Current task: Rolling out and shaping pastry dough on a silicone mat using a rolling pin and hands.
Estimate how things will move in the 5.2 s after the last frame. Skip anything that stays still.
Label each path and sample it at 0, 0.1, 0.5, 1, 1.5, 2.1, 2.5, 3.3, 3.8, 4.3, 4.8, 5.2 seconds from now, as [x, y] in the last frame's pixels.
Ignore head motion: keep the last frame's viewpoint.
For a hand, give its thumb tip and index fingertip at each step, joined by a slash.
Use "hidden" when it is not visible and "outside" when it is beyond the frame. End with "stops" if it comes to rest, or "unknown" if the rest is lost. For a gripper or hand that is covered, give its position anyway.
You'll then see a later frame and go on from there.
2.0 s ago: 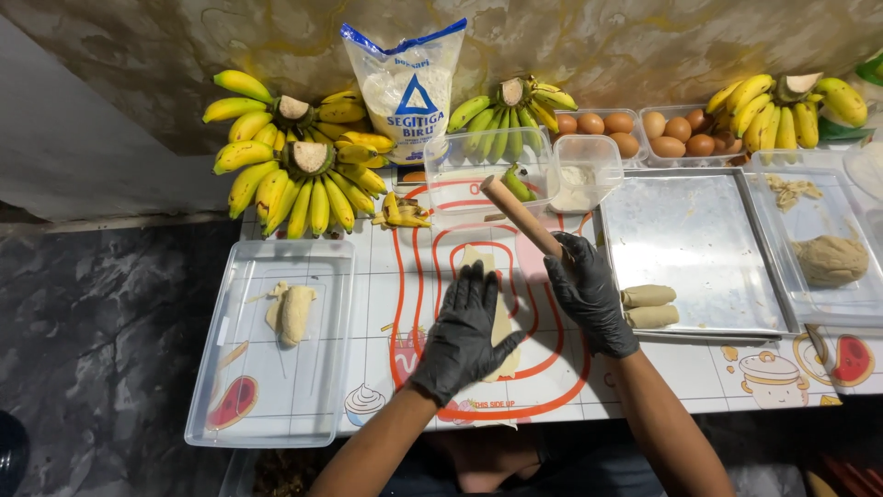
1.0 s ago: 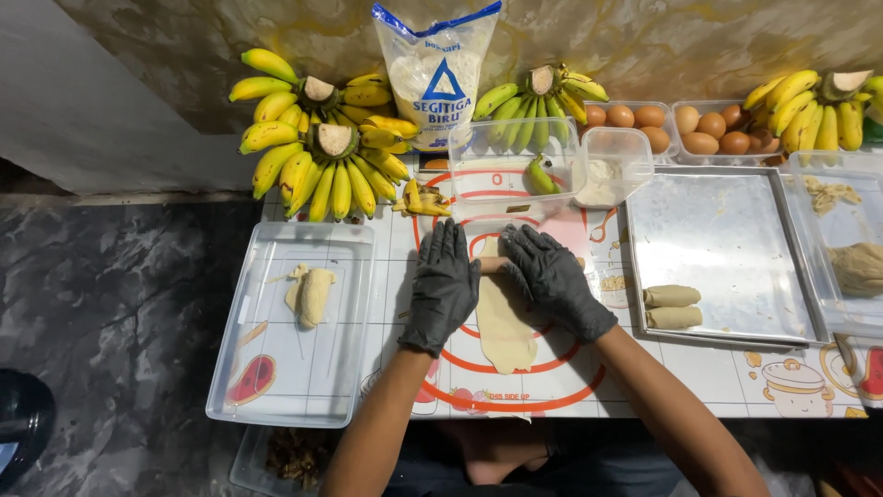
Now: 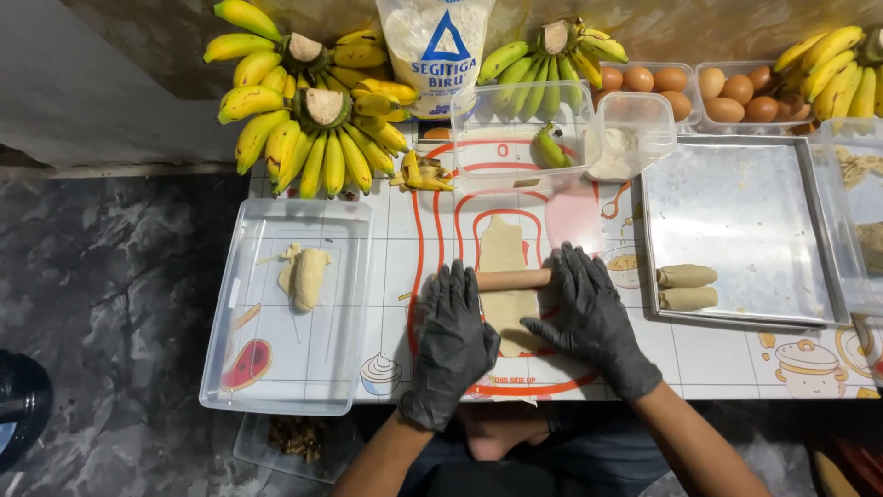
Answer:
wooden rolling pin: [512, 280] [510, 264] [514, 293] [514, 290] [502, 262] [512, 317] [509, 311] [532, 328] [528, 309] [518, 302] [533, 340] [515, 289]
left hand: [489, 331]/[471, 270] [486, 295]/[468, 239] [481, 353]/[471, 290] [478, 349]/[472, 286] [485, 283]/[470, 235] [497, 367]/[471, 312] [503, 355]/[469, 302] [509, 375]/[486, 331] [537, 374]/[484, 310] [521, 321]/[471, 276] [514, 395]/[481, 355] [527, 301]/[469, 252]
right hand: [521, 326]/[557, 253] [515, 288]/[546, 225] [530, 352]/[555, 276] [527, 332]/[548, 253] [518, 260]/[520, 212] [539, 367]/[549, 302] [528, 344]/[548, 272] [547, 402]/[578, 311] [535, 343]/[556, 256] [525, 307]/[556, 237] [541, 409]/[587, 317] [531, 282]/[552, 218]

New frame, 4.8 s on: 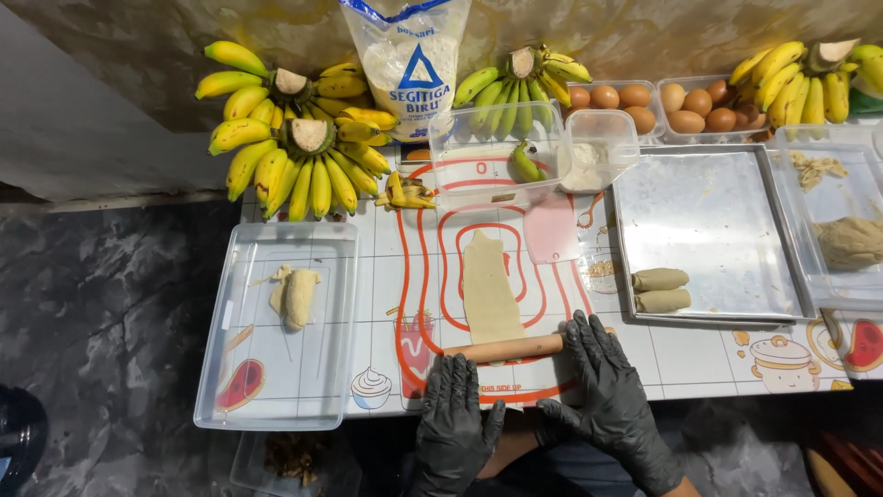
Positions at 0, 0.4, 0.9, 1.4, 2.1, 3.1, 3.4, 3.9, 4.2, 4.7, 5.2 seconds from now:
wooden rolling pin: [517, 348] [499, 299] [521, 337] [483, 256] [483, 282] [608, 279] stops
flat dough sheet: [490, 294] [490, 294] [490, 294] [490, 294] [490, 294] [492, 302] [490, 305] [506, 336] [546, 355] [506, 242] [492, 289]
left hand: [503, 402]/[471, 365] [512, 311]/[454, 266] [504, 370]/[475, 332] [471, 259]/[453, 237] [476, 295]/[445, 252] [491, 256]/[491, 239] [489, 268]/[496, 239] [500, 305]/[486, 311] [543, 319]/[562, 314] [493, 244]/[494, 224] [490, 362]/[471, 331]
right hand: [531, 416]/[570, 323] [517, 293]/[533, 230] [552, 347]/[553, 312] [510, 265]/[503, 248] [493, 307]/[503, 247] [610, 343]/[620, 297] [583, 325]/[608, 296] [533, 344]/[540, 310] [588, 332]/[585, 322] [607, 323]/[608, 304] [595, 325]/[615, 302]

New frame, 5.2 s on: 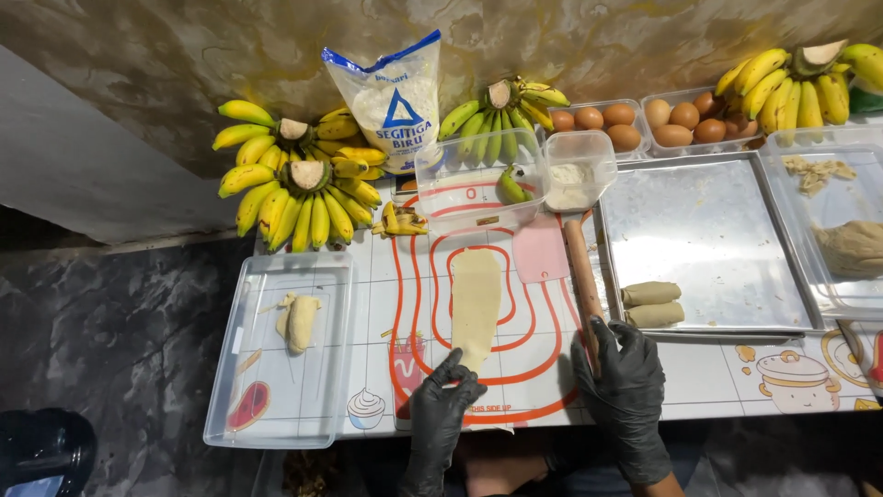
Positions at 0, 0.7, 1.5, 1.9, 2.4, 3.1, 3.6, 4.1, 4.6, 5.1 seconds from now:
wooden rolling pin: [586, 291] [529, 302] [478, 321] [487, 331] [494, 334] [500, 326] [506, 360] [467, 300] [516, 328] [490, 337]
flat dough sheet: [475, 308] [451, 309] stops
left hand: [477, 380]/[460, 350] [506, 426]/[480, 363] [481, 332]/[456, 289] [518, 371]/[459, 312] [547, 411]/[479, 323] [551, 427]/[493, 339] [504, 384]/[474, 327] [478, 319]/[455, 282] [568, 418]/[521, 336] [472, 358]/[460, 307]
right hand: [579, 341]/[596, 317] [565, 344]/[558, 304] [477, 298]/[475, 257] [488, 311]/[485, 260] [493, 317]/[488, 264] [496, 326]/[481, 273] [540, 336]/[529, 319] [460, 287]/[448, 264] [510, 327]/[498, 273] [530, 339]/[520, 319]

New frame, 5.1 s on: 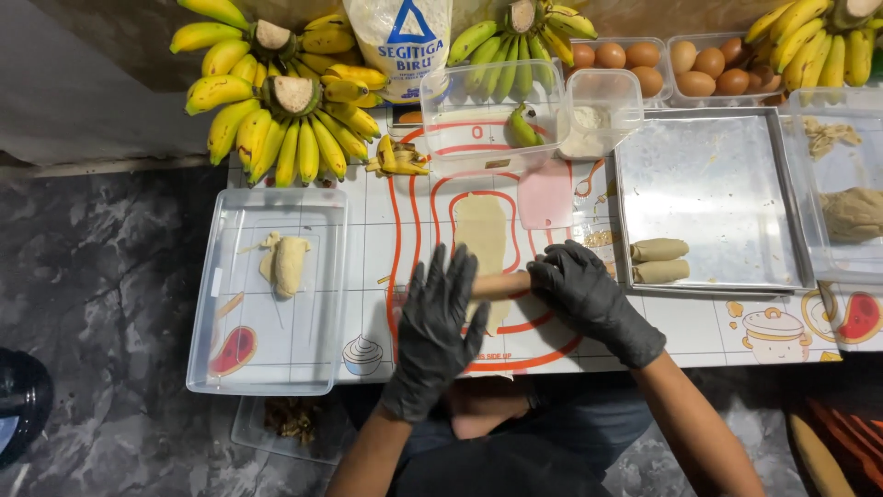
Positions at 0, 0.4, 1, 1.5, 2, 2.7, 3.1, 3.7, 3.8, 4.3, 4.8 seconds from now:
wooden rolling pin: [494, 286] [475, 269] [477, 317] [480, 330] [474, 281] [523, 306] [614, 258] [606, 228] stops
pink dough scraper: [545, 196] [545, 196] [545, 196] [545, 196] [545, 196] [545, 196] [545, 196] [545, 196] [545, 196] [543, 204] [521, 205]
left hand: [487, 308]/[478, 256] [457, 252]/[445, 204] [460, 357]/[439, 298] [458, 391]/[443, 321] [459, 273]/[428, 225] [405, 296]/[402, 259] [477, 233]/[472, 195] [483, 251]/[494, 213] [481, 250]/[493, 213] [457, 235]/[457, 198] [486, 245]/[497, 212]
right hand: [536, 290]/[528, 269] [487, 274]/[491, 231] [485, 365]/[508, 290] [481, 395]/[515, 310] [481, 284]/[496, 219] [570, 331]/[572, 310] [603, 329]/[615, 278] [532, 208]/[549, 180] [539, 211]/[551, 190] [538, 208]/[572, 155] [532, 199]/[550, 163]

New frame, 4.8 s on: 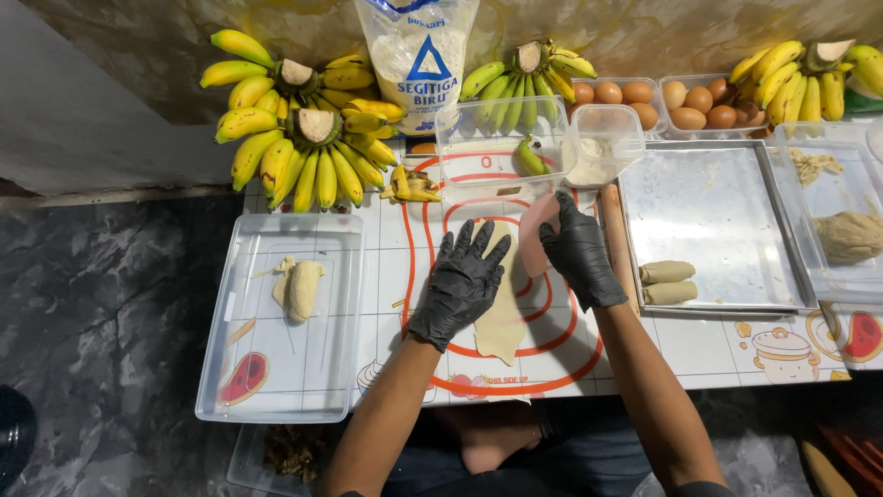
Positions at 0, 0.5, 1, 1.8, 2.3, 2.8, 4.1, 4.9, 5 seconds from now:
pink dough scraper: [537, 232] [530, 232] [530, 239] [527, 225] [523, 227] [521, 221] [568, 315] [585, 232] [585, 232]
small dough trimming: hidden hidden hidden hidden hidden hidden [513, 262] [512, 243] [512, 243]
right hand: [543, 228]/[559, 193] [537, 223]/[553, 190] [530, 244]/[541, 225] [535, 218]/[548, 188] [535, 220]/[547, 187] [525, 235]/[531, 205] [580, 320]/[598, 282] [512, 241]/[520, 236] [514, 239]/[521, 235]

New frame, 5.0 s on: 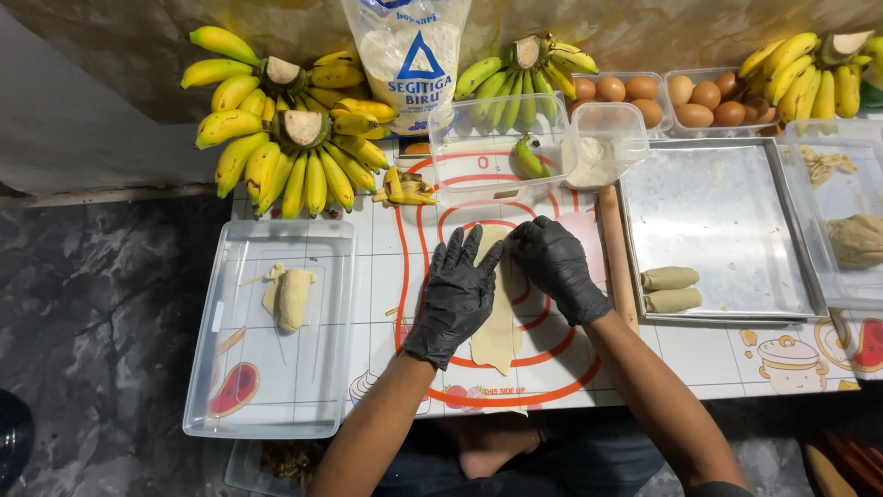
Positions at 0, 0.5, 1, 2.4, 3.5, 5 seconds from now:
small dough trimming: [509, 247] [511, 256] [512, 260] [549, 318] [505, 256] [555, 263]
left hand: [491, 278]/[502, 242] [490, 280]/[502, 242] [490, 282]/[502, 243] [486, 277]/[489, 238] [507, 272]/[506, 260] [504, 371]/[476, 307]
right hand: [511, 243]/[518, 239] [519, 247]/[519, 246] [518, 254]/[518, 248] [562, 314]/[551, 305] [506, 263]/[508, 251] [554, 268]/[549, 258]

